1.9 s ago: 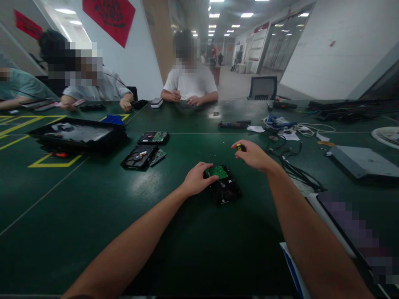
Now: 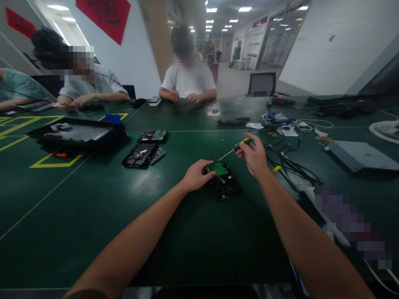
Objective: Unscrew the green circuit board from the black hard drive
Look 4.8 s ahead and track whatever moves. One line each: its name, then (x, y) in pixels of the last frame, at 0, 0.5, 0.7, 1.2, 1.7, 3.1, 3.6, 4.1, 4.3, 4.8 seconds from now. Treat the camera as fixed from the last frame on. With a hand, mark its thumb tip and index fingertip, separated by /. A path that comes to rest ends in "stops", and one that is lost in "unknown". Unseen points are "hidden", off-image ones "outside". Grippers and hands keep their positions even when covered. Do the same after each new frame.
yellow and black screwdriver: (239, 147) (243, 148) (241, 147) (238, 149) (236, 150) (235, 150) (233, 150) (231, 151) stops
right hand: (241, 142)/(246, 134) (245, 144)/(252, 136) (239, 148)/(249, 134) (234, 151)/(242, 137) (232, 152)/(239, 136) (230, 154)/(237, 136) (228, 155)/(235, 136) (229, 154)/(231, 136) stops

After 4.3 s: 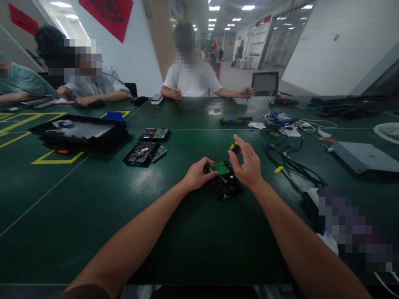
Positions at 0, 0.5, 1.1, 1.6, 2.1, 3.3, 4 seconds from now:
right hand: (232, 153)/(234, 134) (231, 154)/(235, 136) (235, 152)/(244, 134) (233, 154)/(239, 137) stops

